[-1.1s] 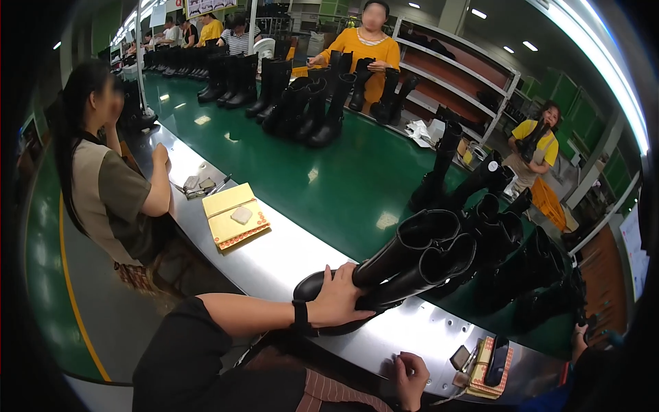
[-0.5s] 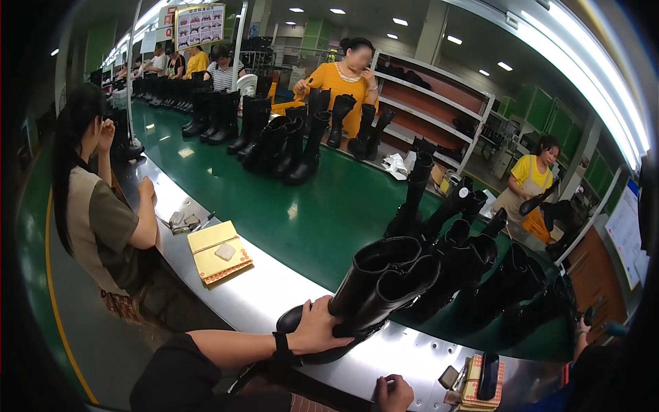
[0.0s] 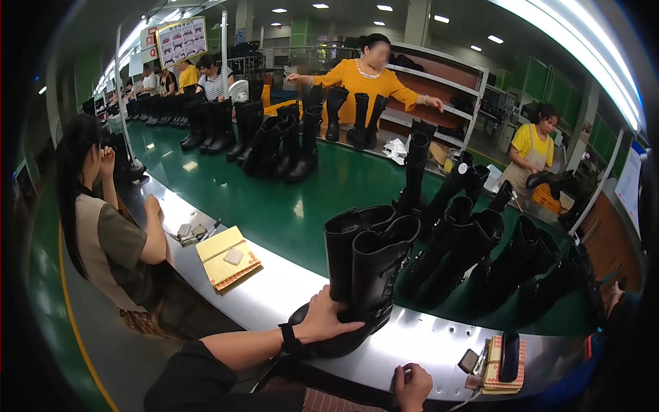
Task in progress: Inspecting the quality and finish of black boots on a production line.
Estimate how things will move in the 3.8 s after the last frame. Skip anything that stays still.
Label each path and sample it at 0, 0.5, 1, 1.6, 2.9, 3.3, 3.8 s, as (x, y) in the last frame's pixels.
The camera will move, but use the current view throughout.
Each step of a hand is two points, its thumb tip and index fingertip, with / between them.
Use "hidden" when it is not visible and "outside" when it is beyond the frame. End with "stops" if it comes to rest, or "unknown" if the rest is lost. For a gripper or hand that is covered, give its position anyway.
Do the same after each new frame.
pair of black buckled boots: (357, 278) (359, 278) (356, 277) (357, 279) (362, 283) (360, 282) (324, 215)
left hand: (360, 325)/(352, 307) (360, 326)/(353, 304) (359, 326)/(354, 304) (361, 326)/(354, 305) (361, 324)/(358, 299) (361, 323)/(354, 302) (332, 257)/(328, 242)

